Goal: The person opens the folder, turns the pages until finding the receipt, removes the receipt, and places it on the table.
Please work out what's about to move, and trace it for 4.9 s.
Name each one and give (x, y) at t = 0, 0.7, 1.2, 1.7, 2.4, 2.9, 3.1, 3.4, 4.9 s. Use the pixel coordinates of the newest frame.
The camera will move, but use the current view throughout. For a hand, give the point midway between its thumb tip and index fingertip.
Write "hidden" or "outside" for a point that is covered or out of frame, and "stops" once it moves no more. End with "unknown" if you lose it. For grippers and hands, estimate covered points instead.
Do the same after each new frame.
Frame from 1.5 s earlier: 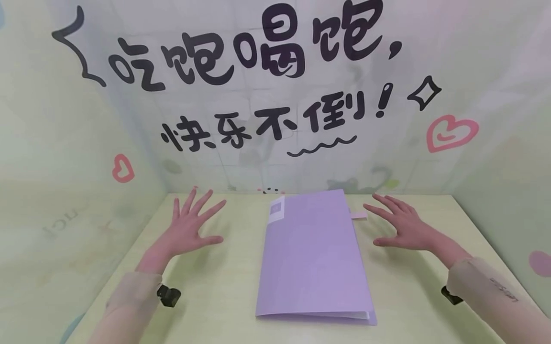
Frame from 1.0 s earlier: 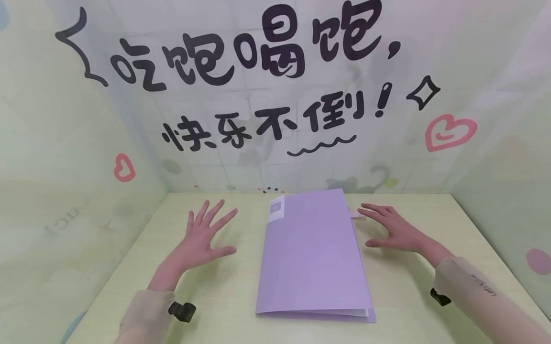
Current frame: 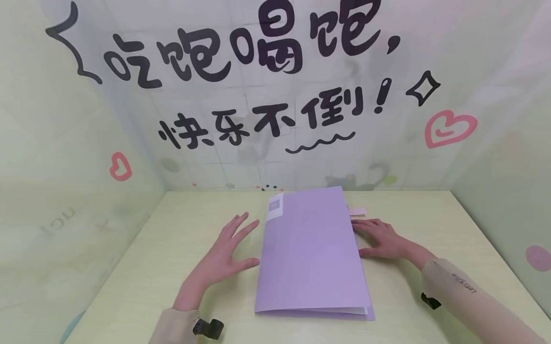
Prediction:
purple folder: (312, 252) (312, 252) (312, 252) (315, 254) (314, 250) (309, 245) (307, 244) (303, 240) (257, 249)
left hand: (251, 241) (269, 257) (286, 278) (295, 286) (291, 292) (284, 292) (281, 290) (276, 287) (231, 279)

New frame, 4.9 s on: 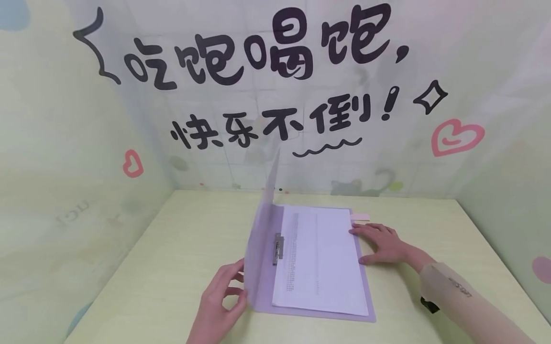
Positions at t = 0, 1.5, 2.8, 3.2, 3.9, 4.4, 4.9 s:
purple folder: (263, 248) (245, 250) (256, 256) stops
left hand: (238, 276) (162, 265) (159, 293) (162, 295) (177, 283) (181, 283) (183, 283)
right hand: (347, 245) (346, 246) (347, 245) (347, 246) (347, 246) (346, 241) (342, 224)

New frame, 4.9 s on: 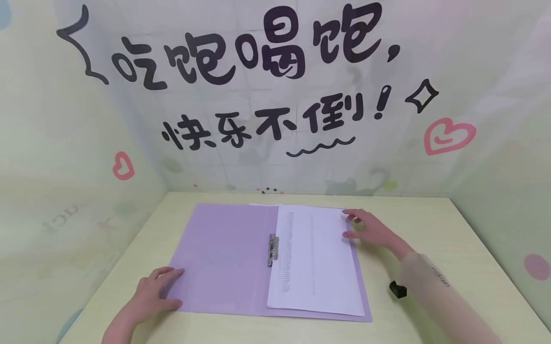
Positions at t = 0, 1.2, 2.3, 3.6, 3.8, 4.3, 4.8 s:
white printed page: (314, 257) (314, 257) (314, 258) (314, 254) (315, 251) (313, 243) (294, 242)
right hand: (336, 223) (334, 220) (333, 221) (331, 210) (330, 207) (315, 190) (288, 177)

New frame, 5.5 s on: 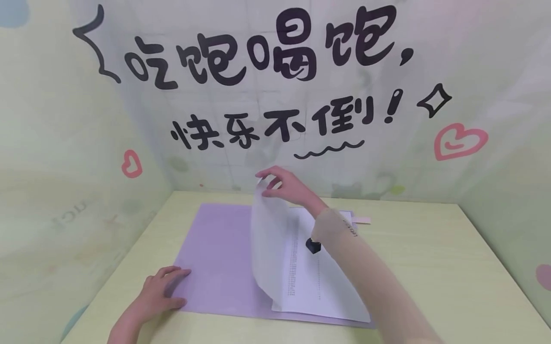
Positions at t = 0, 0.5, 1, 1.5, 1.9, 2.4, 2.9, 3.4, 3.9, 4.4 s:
white printed page: (269, 246) (249, 250) (243, 253) (244, 255) stops
left hand: (181, 287) (181, 287) (181, 286) (181, 287) (181, 287) (181, 287) (181, 287) (181, 286) (182, 284) (208, 280)
right hand: (252, 185) (236, 199) (229, 209) (229, 216) (232, 218) (230, 220) (231, 226) stops

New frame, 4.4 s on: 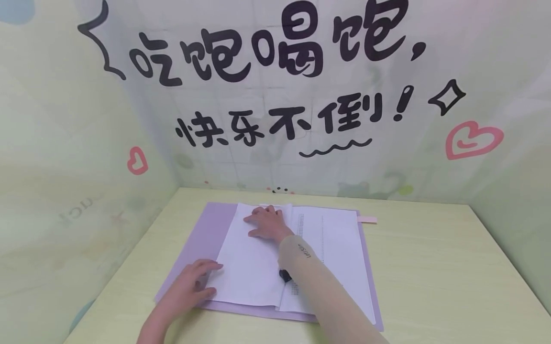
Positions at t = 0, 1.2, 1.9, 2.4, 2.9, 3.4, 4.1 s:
right hand: (239, 226) (238, 226) (248, 212) (273, 201) (301, 202) (325, 206) (342, 214)

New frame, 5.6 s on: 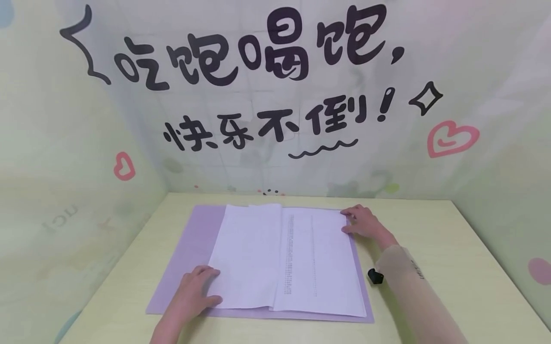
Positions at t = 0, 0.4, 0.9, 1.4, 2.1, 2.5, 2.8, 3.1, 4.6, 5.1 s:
white printed page: (319, 260) (320, 260) (320, 259) (319, 258) (319, 258) (318, 256) (318, 254) (318, 252) (311, 246) (298, 245)
right hand: (333, 220) (333, 221) (333, 219) (332, 219) (331, 211) (332, 208) (332, 206) (332, 204) (318, 185) (293, 176)

